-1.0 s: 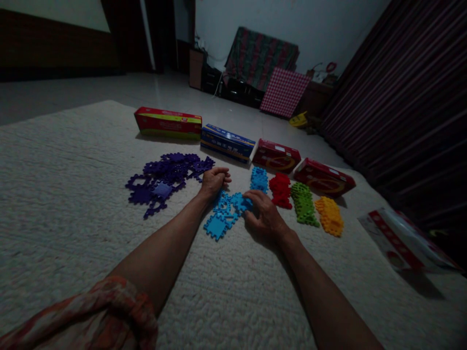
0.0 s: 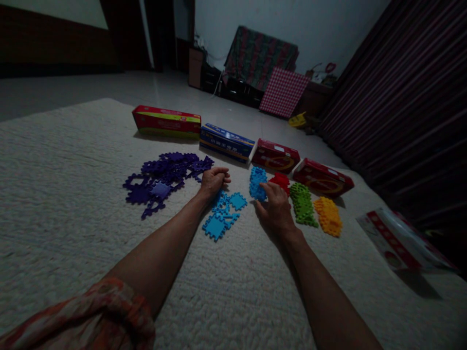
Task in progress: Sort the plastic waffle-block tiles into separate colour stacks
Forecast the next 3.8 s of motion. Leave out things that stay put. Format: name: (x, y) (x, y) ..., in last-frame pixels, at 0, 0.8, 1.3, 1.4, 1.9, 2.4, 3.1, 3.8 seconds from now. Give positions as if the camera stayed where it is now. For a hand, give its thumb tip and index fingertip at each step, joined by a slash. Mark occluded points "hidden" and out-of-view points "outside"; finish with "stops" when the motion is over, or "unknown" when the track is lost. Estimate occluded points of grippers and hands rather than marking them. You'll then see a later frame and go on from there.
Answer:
light blue solid square tile: (237, 201) (237, 200) (239, 200) (241, 196) (249, 206) (251, 208) (258, 190) (256, 193)
right hand: (258, 200)/(258, 183) (246, 208)/(238, 199) (246, 207)/(242, 208) (249, 206)/(243, 204) (252, 199)/(245, 199) (252, 217)/(245, 200) (262, 199)/(261, 181) (257, 202)/(252, 188)

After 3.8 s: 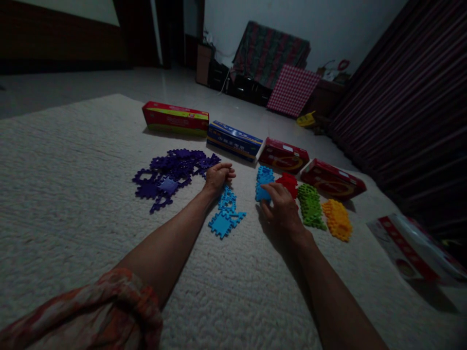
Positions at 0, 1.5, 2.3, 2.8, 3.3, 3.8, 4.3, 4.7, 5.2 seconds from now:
light blue solid square tile: (220, 225) (238, 218) (259, 212) (266, 196) stops
light blue triangle tile: (236, 219) (236, 219) (236, 219) (236, 219) (236, 219) (237, 222) (235, 229) stops
light blue open frame tile: (228, 204) (228, 204) (228, 204) (228, 204) (228, 204) (228, 204) (228, 204) (230, 200) (243, 197)
right hand: (263, 201)/(259, 187) (236, 215)/(231, 215) (260, 218)/(255, 203) (266, 205)/(265, 186) (263, 205)/(261, 189) (240, 227)/(235, 221) (246, 226)/(228, 218) (228, 208)/(233, 193) (245, 208)/(241, 187)

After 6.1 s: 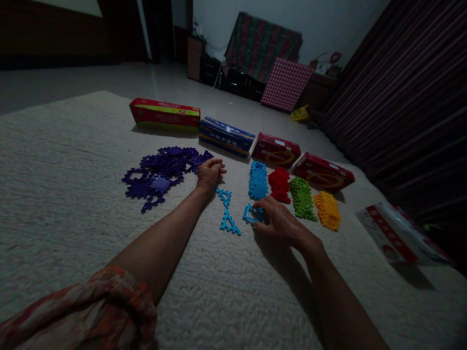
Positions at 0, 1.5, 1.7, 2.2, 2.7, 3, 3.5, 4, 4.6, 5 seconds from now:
light blue triangle tile: (228, 225) (228, 225) (228, 225) (228, 225) (229, 224) (234, 224) (250, 227) (247, 217) (250, 220) (257, 202)
light blue open frame tile: hidden (263, 214) (260, 196) stops

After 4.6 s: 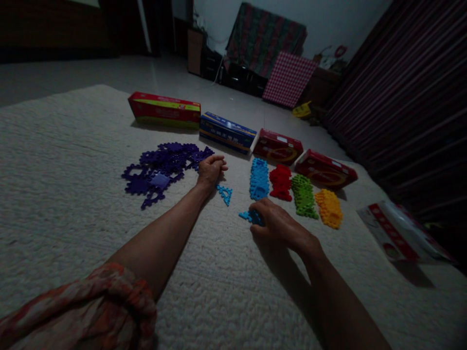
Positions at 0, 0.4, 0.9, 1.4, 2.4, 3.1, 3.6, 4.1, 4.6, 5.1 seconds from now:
light blue triangle tile: (251, 217) (258, 199) (256, 195) (261, 195) (261, 195) (261, 195) (261, 195) (261, 195) hidden hidden
light blue triangle tile: (225, 194) (225, 194) (225, 194) (224, 191) (234, 206) (241, 209) (234, 208) (244, 203) (253, 199) (261, 200)
right hand: (257, 225)/(251, 216) (265, 199)/(259, 183) (261, 200)/(254, 185) (224, 208)/(217, 196) (238, 226)/(229, 221) (249, 212)/(240, 210) (243, 210)/(235, 207) unknown

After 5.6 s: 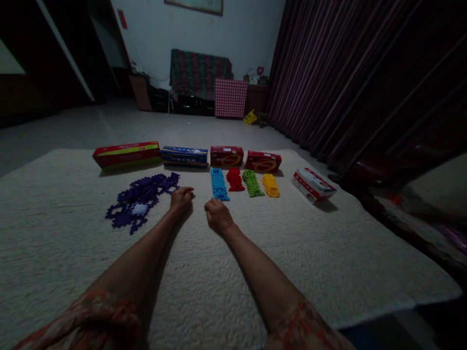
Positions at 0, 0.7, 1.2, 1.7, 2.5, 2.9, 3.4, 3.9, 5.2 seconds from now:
pile of purple tiles: (142, 197) (142, 197) (142, 197) (142, 197) (142, 197) (147, 189) (149, 194) (150, 205) (152, 208)
left hand: (190, 194)/(193, 191) (187, 209)/(191, 209) (187, 208)/(191, 209) (185, 208)/(191, 208) (179, 199)/(187, 194) (174, 171)/(169, 167) (180, 182)/(175, 178) (174, 183)/(172, 183) (119, 196)/(125, 201)
right hand: (209, 211)/(204, 211) (210, 209)/(206, 209) (210, 208)/(206, 209) (211, 210)/(206, 210) (198, 199)/(196, 201) (196, 200)/(192, 202) (196, 199)/(191, 197) (197, 199)/(191, 195) (184, 206)/(181, 192)

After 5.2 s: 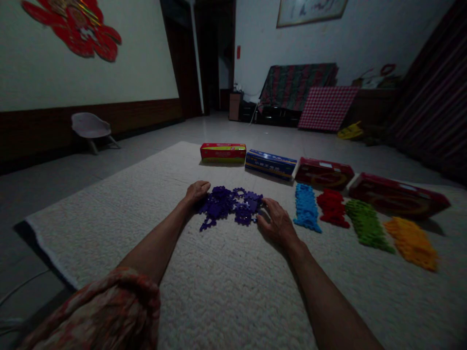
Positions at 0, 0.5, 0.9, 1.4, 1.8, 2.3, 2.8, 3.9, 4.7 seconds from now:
pile of purple tiles: (229, 205) (244, 215) (254, 215) (252, 216) (252, 215) (253, 219) stops
purple solid square tile: hidden hidden hidden hidden hidden (271, 198) (279, 189) (283, 187) (283, 187)
right hand: (260, 215)/(260, 200) (266, 210)/(265, 199) (267, 210)/(266, 200) (268, 209)/(265, 204) (273, 209)/(268, 205) (268, 202)/(269, 198) (279, 196)/(276, 183) (286, 215)/(278, 209) (287, 199)/(282, 193)

